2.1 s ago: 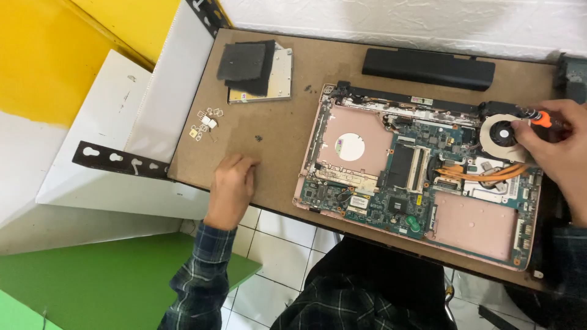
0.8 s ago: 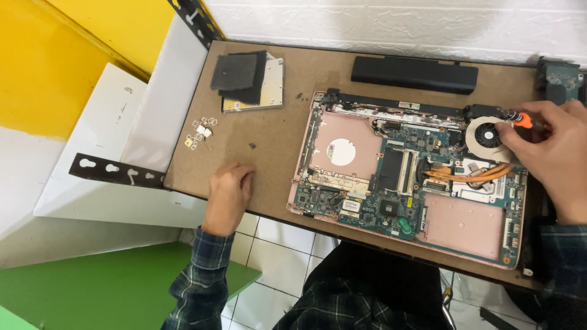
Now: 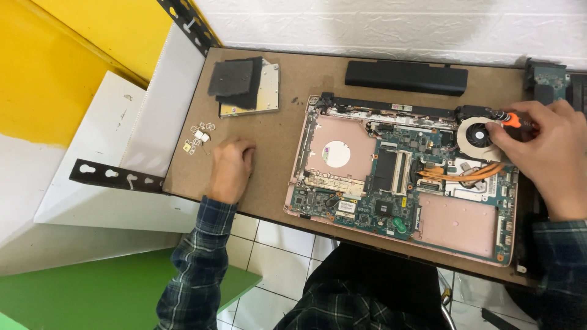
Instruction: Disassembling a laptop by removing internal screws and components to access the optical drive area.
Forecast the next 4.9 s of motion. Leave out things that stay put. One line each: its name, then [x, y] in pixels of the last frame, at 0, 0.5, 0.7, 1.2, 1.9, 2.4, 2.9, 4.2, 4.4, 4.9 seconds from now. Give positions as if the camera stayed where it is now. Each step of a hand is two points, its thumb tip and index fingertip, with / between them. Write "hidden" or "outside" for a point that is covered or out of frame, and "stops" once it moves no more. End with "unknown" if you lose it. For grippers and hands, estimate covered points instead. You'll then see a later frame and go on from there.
left hand: [251, 150]/[256, 148] [255, 136]/[262, 130] [274, 117]/[292, 98] [280, 107]/[286, 113] [290, 96]/[299, 100] [291, 101]/[297, 104] [296, 100]/[304, 105] [255, 136]/[261, 135] [246, 159]/[253, 151] [251, 144]/[259, 146]

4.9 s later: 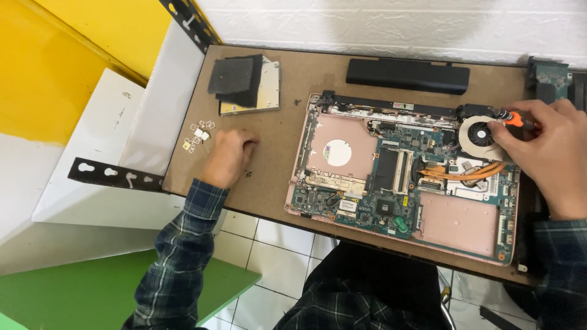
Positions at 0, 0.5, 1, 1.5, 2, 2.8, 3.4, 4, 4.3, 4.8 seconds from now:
orange and black screwdriver: [515, 119] [516, 119] [516, 120] [517, 118] [515, 119] [515, 119] [383, 189] [226, 157] [227, 162] [248, 169]
left hand: [251, 143]/[259, 145] [243, 173]/[247, 162] [248, 176]/[254, 171] [248, 175]/[254, 168] [243, 173]/[248, 167] [250, 171]/[255, 166] [346, 218]/[370, 207] [249, 161]/[250, 155] [248, 160]/[247, 159] [272, 172]/[271, 167]
right hand: [494, 124]/[507, 109] [494, 122]/[508, 108] [495, 124]/[506, 110] [496, 123]/[510, 110] [493, 124]/[509, 114] [495, 124]/[509, 112] [419, 232]/[389, 174] [432, 246]/[444, 226] [424, 236]/[430, 228] [428, 237]/[426, 224]

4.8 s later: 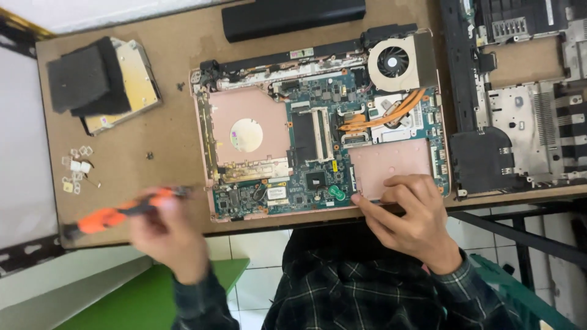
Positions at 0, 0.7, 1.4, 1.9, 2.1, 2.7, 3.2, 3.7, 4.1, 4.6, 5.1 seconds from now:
orange and black screwdriver: [128, 210] [133, 196] [242, 253] [308, 249] [251, 253] [226, 258] [146, 227] [179, 223] [182, 225] [206, 229] [209, 220]
left hand: [164, 200]/[163, 192] [169, 191]/[161, 182] [269, 234]/[267, 221] [319, 228]/[317, 233] [262, 219]/[262, 205] [236, 226]/[233, 230] [186, 218]/[186, 214] [215, 214]/[210, 212] [216, 216]/[212, 214] [227, 215]/[214, 223] [229, 212]/[213, 224]
right hand: [364, 204]/[355, 196] [359, 201]/[356, 185] [334, 195]/[333, 192] [340, 200]/[334, 193] [342, 201]/[336, 194] [340, 199]/[334, 194] [340, 198]/[336, 193] [340, 196]/[335, 193] [340, 196]/[335, 193] [341, 198]/[335, 193] [321, 215]/[319, 204]

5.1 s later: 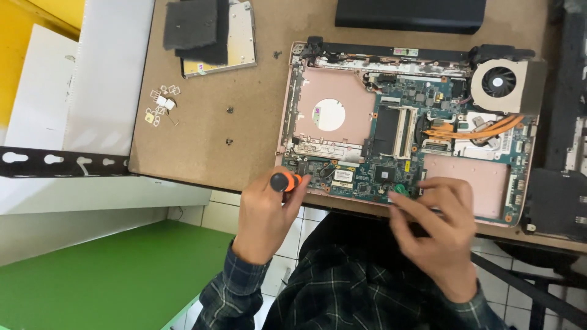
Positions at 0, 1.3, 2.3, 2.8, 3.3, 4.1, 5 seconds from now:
orange and black screwdriver: [287, 182] [271, 185] [279, 174] [274, 176] [274, 177] [277, 177] [273, 182]
left hand: [307, 180]/[290, 186] [282, 182]/[282, 191] [291, 177]/[289, 172] [292, 176]/[283, 179] [291, 183]/[296, 172] [290, 181]/[289, 181] [280, 184]/[286, 189]
right hand: [392, 207]/[395, 197] [258, 191]/[250, 171] [271, 180]/[256, 173] [273, 179]/[253, 172] [278, 171]/[249, 162] [269, 185]/[243, 154] [256, 196]/[243, 151]

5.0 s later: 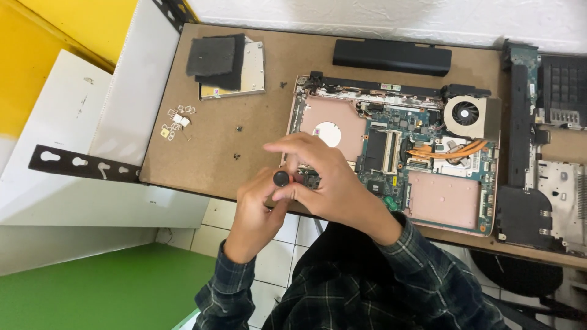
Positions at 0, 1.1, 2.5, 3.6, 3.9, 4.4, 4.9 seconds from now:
left hand: [289, 185]/[293, 190] [296, 185]/[285, 192] [297, 187]/[286, 192] [296, 189]/[297, 176] [303, 191]/[286, 191] [298, 192]/[301, 177] [298, 190]/[303, 181]
right hand: [271, 188]/[264, 149] [281, 186]/[268, 156] [280, 193]/[264, 157] [306, 173]/[272, 152] [292, 181]/[271, 153] [300, 173]/[273, 152] [296, 175]/[272, 152]

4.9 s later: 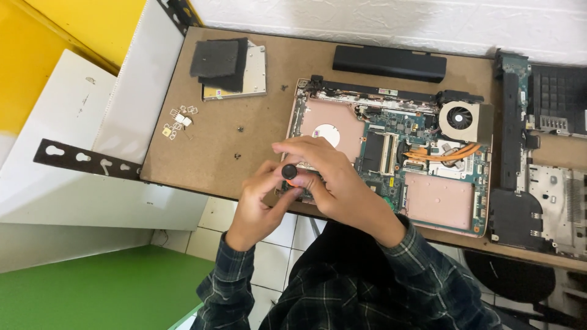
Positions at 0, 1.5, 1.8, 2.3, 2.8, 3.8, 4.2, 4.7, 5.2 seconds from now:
orange and black screwdriver: [291, 176] [287, 180] [289, 181] [289, 180] [290, 175] [315, 166] [315, 166] [310, 170] [292, 174]
left hand: [298, 188]/[303, 179] [301, 191]/[287, 188] [298, 188]/[289, 189] [299, 188]/[291, 185] [305, 191]/[296, 180] [301, 195]/[299, 181] [301, 193]/[298, 188] [295, 194]/[296, 192] [302, 196]/[297, 182]
right hand: [297, 171]/[275, 149] [289, 180]/[274, 151] [279, 190]/[272, 151] [283, 184]/[272, 152] [300, 173]/[276, 149] [310, 166]/[304, 146] [310, 166]/[303, 147] [301, 170]/[297, 159] [279, 182]/[277, 167]

